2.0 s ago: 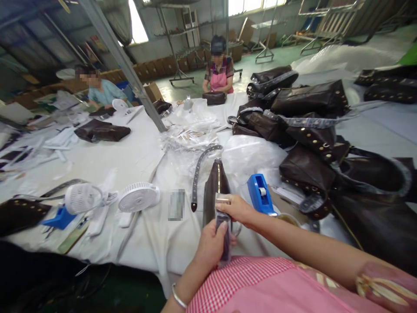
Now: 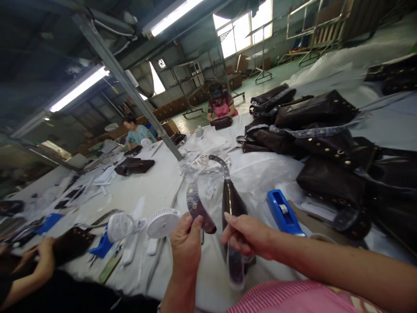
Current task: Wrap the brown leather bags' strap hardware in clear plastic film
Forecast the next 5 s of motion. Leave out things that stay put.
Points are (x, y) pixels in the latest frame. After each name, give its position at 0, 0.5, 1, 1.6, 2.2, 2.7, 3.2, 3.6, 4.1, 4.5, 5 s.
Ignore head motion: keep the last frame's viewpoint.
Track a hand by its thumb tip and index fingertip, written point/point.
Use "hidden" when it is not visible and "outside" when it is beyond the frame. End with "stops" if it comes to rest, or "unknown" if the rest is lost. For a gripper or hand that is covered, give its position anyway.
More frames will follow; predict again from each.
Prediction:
brown leather bag with studded strap: (235, 222) (234, 217) (232, 212) (233, 212) (231, 215) (232, 211) (233, 214) (233, 214) (233, 216) (233, 215) (233, 219)
left hand: (201, 217)/(205, 219) (214, 236)/(219, 236) (216, 229)/(220, 234) (229, 238)/(228, 238) (222, 234)/(224, 237) (229, 243)/(230, 237) (223, 236)/(225, 240) (227, 242)/(231, 240) (230, 238)/(232, 241) (232, 241)/(233, 237) (227, 233)/(230, 235)
right hand: (224, 209)/(223, 239) (222, 222)/(225, 231) (230, 232)/(224, 227) (229, 231)/(229, 236) (233, 226)/(227, 218) (228, 237)/(237, 242) (229, 245)/(231, 242) (228, 240)/(230, 242) (232, 237)/(234, 241) (227, 233)/(239, 239) (230, 229)/(233, 236)

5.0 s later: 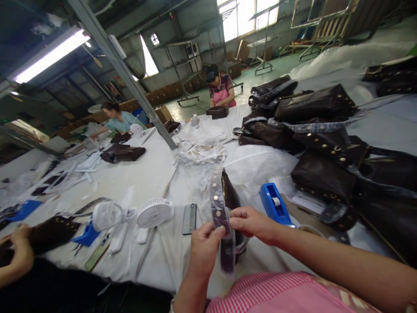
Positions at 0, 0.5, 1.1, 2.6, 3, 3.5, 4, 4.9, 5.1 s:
brown leather bag with studded strap: (231, 213) (230, 217) (229, 222) (225, 213) (226, 212) (222, 205) (225, 211) (229, 213) (229, 214)
left hand: (225, 227)/(226, 229) (216, 225)/(221, 229) (224, 214)/(226, 216) (215, 183)/(215, 196) (220, 184)/(220, 194) (217, 184)/(219, 195) (221, 186)/(222, 195) (224, 201)/(226, 199) (220, 216)/(219, 222)
right hand: (228, 224)/(230, 230) (225, 225)/(233, 232) (224, 205)/(227, 214) (218, 194)/(221, 198) (220, 194)/(225, 193) (220, 182)/(227, 192) (221, 179)/(224, 189) (221, 190)/(226, 195) (222, 189)/(228, 196)

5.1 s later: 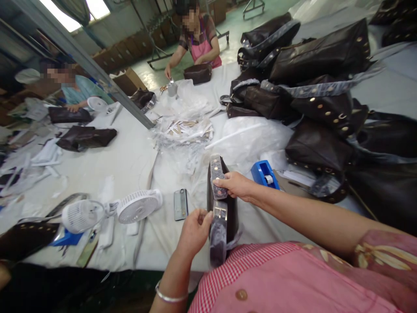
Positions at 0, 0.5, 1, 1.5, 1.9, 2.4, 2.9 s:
brown leather bag with studded strap: (222, 209) (224, 208) (221, 215) (215, 218) (214, 220) (212, 224) (211, 225)
left hand: (212, 213)/(211, 217) (205, 227)/(209, 227) (222, 233)/(226, 238) (220, 237)/(223, 233) (218, 236)/(223, 240) (222, 241)/(225, 236) (221, 250)/(225, 240)
right hand: (212, 181)/(220, 187) (220, 180)/(228, 185) (218, 218)/(225, 219) (215, 224)/(226, 225) (215, 221)/(223, 229) (218, 235)/(222, 231) (215, 225)/(225, 226)

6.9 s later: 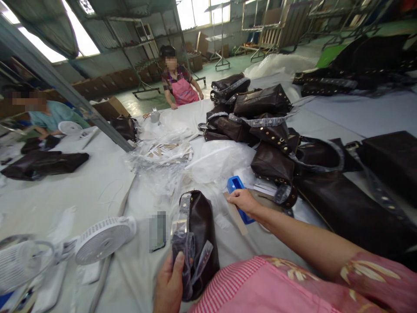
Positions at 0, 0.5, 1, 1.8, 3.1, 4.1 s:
brown leather bag with studded strap: hidden hidden (193, 243) (188, 241) (176, 252) (181, 248)
paper wrapping strip: (236, 214) (236, 212) (237, 232) (191, 250) (190, 266) (178, 262)
right hand: (228, 199)/(231, 201) (227, 197)/(235, 200) (221, 209)/(223, 214) (189, 252)/(192, 259) (182, 265)/(187, 265) (186, 258)/(195, 260)

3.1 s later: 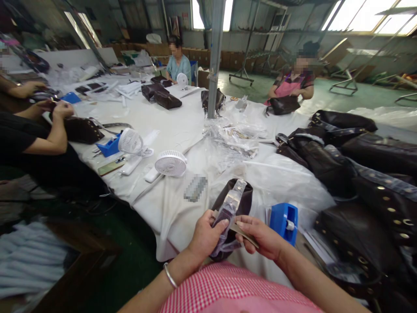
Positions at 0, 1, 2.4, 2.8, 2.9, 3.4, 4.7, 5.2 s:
brown leather bag with studded strap: (232, 212) (232, 213) (240, 221) (247, 215) (249, 210) (246, 222) (248, 218) (247, 217)
paper wrapping strip: (240, 231) (224, 219) (229, 230) (231, 233) (231, 234) (234, 239) (238, 237) (237, 224)
left hand: (227, 221)/(222, 222) (229, 222)/(220, 220) (235, 233)/(233, 235) (238, 242)/(237, 235) unknown
right hand: (238, 224)/(233, 228) (231, 223)/(234, 231) (233, 230)/(232, 233) (227, 228)/(225, 232) (226, 229)/(227, 232) (235, 233)/(229, 230) (243, 242)/(239, 240) (299, 225)/(294, 219)

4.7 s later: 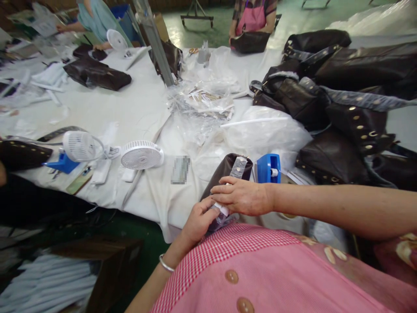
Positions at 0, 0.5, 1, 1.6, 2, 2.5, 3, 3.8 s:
paper wrapping strip: (220, 209) (217, 197) (221, 195) (223, 196) (227, 199) (224, 200) (226, 199) (219, 196)
piece of clear tape: hidden hidden hidden (281, 195) (236, 207) (226, 199) (228, 198) hidden
left hand: (221, 208)/(227, 203) (215, 198)/(218, 193) (219, 195)/(217, 187) (220, 198)/(221, 193) (224, 202)/(228, 200) (225, 204)/(230, 204) (226, 204)/(229, 204) (217, 197)/(222, 193)
right hand: (226, 212)/(223, 211) (277, 174)/(274, 169) (282, 189)/(279, 192) (283, 205)/(285, 208) (240, 207)/(244, 216) (228, 199)/(236, 210) (229, 197)/(237, 207) (229, 202)/(228, 203)

